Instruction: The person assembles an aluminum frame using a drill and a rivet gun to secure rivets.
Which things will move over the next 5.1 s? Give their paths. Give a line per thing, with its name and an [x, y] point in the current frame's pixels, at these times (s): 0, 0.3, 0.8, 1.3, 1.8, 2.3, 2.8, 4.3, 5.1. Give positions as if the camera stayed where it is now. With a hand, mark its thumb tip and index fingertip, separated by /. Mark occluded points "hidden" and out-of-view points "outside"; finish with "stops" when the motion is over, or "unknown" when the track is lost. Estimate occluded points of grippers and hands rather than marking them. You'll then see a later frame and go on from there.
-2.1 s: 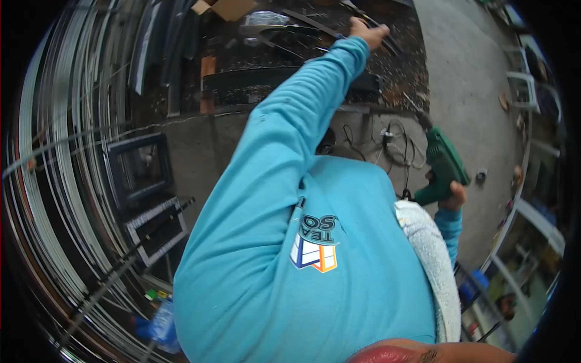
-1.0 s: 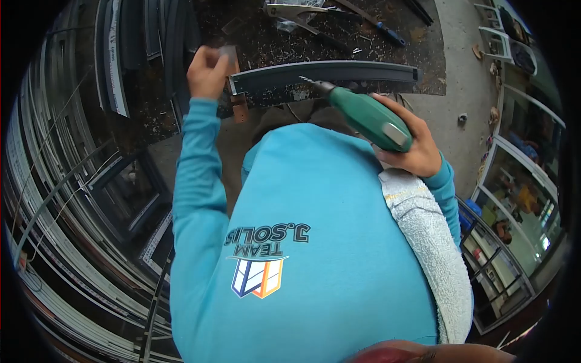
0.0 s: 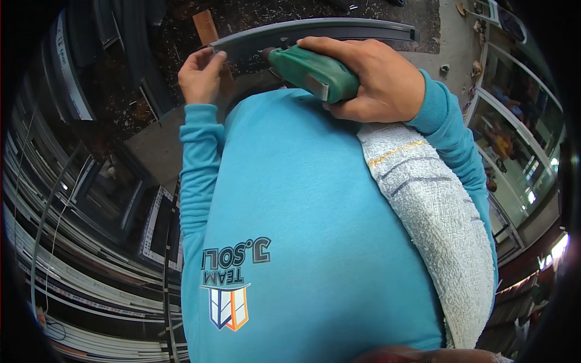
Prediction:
green electric drill: [311, 73] [311, 76] [447, 54] [427, 5] stops
metal hand rivet gun: outside outside outside outside outside outside [294, 25] [266, 49] [275, 49]
dark aluminum frame profile: [304, 31] [304, 32] [316, 34] [328, 33] [328, 33] [393, 17] [328, 35] [321, 29] [323, 30]
left hand: [221, 53]/[213, 50] [217, 51]/[212, 51] [224, 54]/[211, 51] [217, 60]/[204, 54] [215, 60]/[203, 55] [205, 2]/[195, 4] [215, 54]/[208, 60] [225, 44]/[212, 41] [226, 42]/[214, 40]
right hand: [336, 97]/[308, 41] [336, 99]/[308, 43] [457, 86]/[447, 32] [414, 11]/[438, 3] outside outside [326, 37]/[305, 13] [243, 68]/[243, 45] [269, 80]/[273, 68]

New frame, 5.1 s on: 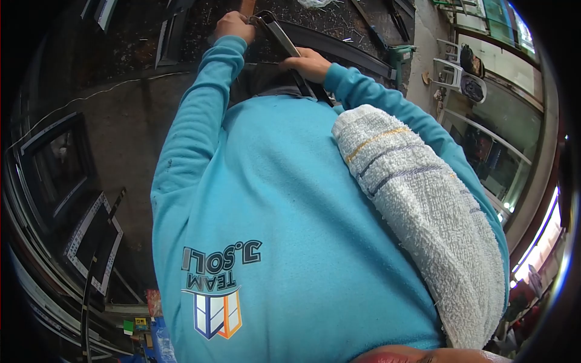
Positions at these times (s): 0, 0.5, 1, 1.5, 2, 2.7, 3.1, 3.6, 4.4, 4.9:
green electric drill: [401, 56] [401, 56] [401, 56] [401, 56] [401, 56] [418, 57] [381, 37] [319, 33] [331, 18] [411, 57]
metal hand rivet gun: [287, 47] [292, 39] [278, 53] [397, 55] [386, 41] [378, 30] stops
dark aluminum frame profile: [329, 45] [311, 23] [325, 50] [313, 52] [316, 53] [315, 58] [302, 52] [314, 53] [310, 48] [327, 59]
left hand: [252, 26]/[242, 22] [252, 28]/[241, 23] [248, 27]/[239, 22] [257, 34]/[243, 20] [251, 34]/[252, 13] [250, 33]/[255, 10] [249, 34]/[259, 11] [248, 34]/[256, 12] [251, 33]/[257, 12] outside
right hand: [278, 63]/[281, 61] [304, 65]/[304, 61] [300, 84]/[301, 72] [423, 73]/[421, 72] [382, 41]/[384, 32] [411, 54]/[422, 58] [414, 64]/[384, 30] [350, 62]/[322, 21] [350, 38]/[331, 15] [402, 59]/[419, 56]

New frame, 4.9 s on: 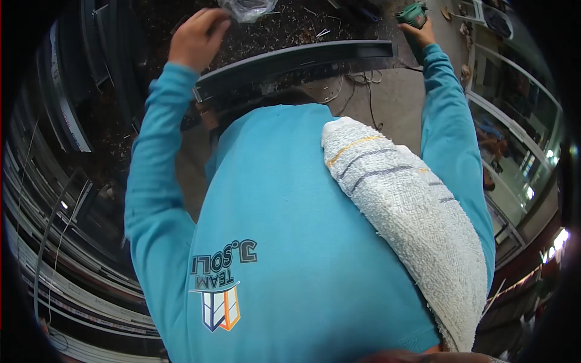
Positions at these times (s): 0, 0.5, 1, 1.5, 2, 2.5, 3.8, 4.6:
green electric drill: [412, 20] [393, 17] stops
metal hand rivet gun: [350, 7] outside outside [394, 2] [348, 55] [242, 97] [246, 87] [254, 99]
dark aluminum frame profile: [295, 62] [295, 62] [295, 62] [295, 62] [295, 62] [306, 50] [303, 50] [303, 55]
left hand: [227, 23]/[227, 13] outside outside outside [296, 36]/[295, 34] [201, 107]/[179, 92] [196, 101]/[187, 85] [196, 100]/[188, 83]
right hand: [402, 25]/[423, 14] [337, 8]/outside outside [394, 11]/outside [337, 77]/[319, 51] [246, 110]/[244, 88] [252, 120]/[262, 108] [285, 138]/[282, 119]

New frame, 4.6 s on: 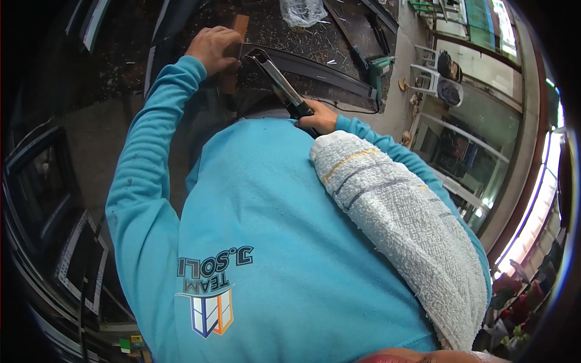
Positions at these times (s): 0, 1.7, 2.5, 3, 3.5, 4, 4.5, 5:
dark aluminum frame profile: [316, 73] [334, 67] hidden hidden hidden [357, 66] [340, 63] [331, 61]
dark aluminum profile with end bracket: hidden outside outside outside [250, 14] [186, 19] [179, 39] outside
left hand: [232, 59]/[238, 40] outside [248, 51]/[239, 34] [236, 58]/[237, 33] [240, 58]/[241, 34] [244, 61]/[245, 33] [247, 60]/[246, 32] [244, 57]/[247, 39]
right hand: [297, 124]/[293, 111] [355, 44]/[358, 37] [303, 15]/outside [303, 20]/outside [302, 27]/[291, 0] [294, 64]/[290, 43] [295, 68]/[293, 46] [280, 64]/[284, 40]

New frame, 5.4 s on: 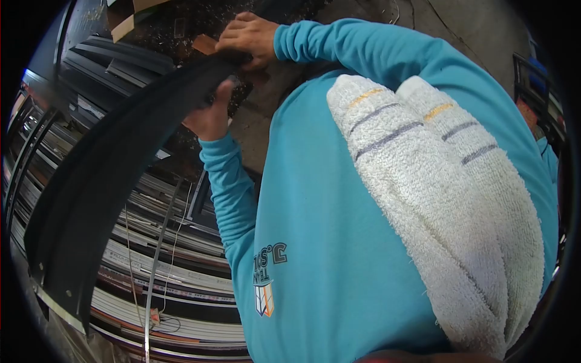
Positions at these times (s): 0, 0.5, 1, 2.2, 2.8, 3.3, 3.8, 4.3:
dark aluminum frame profile: [268, 9] [281, 19] [277, 15] [273, 12] [282, 30] [284, 41] [297, 25] [264, 21]
dark aluminum profile with end bracket: [104, 154] [127, 165] [108, 153] [144, 178] [162, 198] [179, 201] [184, 196] [163, 196]
left hand: [231, 74]/[207, 65] [227, 78]/[208, 68] [232, 77]/[221, 66] [235, 81]/[216, 71] [233, 101]/[214, 92] [235, 111]/[204, 109] [234, 109]/[206, 105] [235, 90]/[215, 81]
right hand: [245, 61]/[217, 48] [245, 67]/[221, 50] [239, 62]/[217, 48] [235, 63]/[215, 56] [207, 4]/[208, 3] [211, 6]/[213, 2] [230, 90]/[219, 91] [233, 87]/[223, 81]

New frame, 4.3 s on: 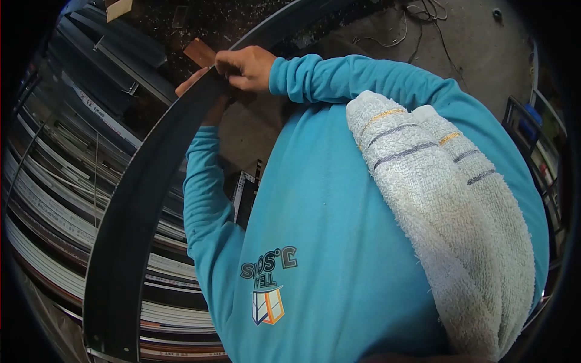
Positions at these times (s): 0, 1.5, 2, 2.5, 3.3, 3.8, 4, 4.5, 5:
metal hand rivet gun: hidden hidden hidden [314, 27] [287, 57] stops
dark aluminum frame profile: [286, 20] hidden outside outside outside [281, 1] [281, 4] [266, 8] [268, 5]
dark aluminum profile with end bracket: [141, 186] hidden [103, 141] [90, 117] [93, 110] [96, 104] [96, 101] [92, 121] [93, 124]

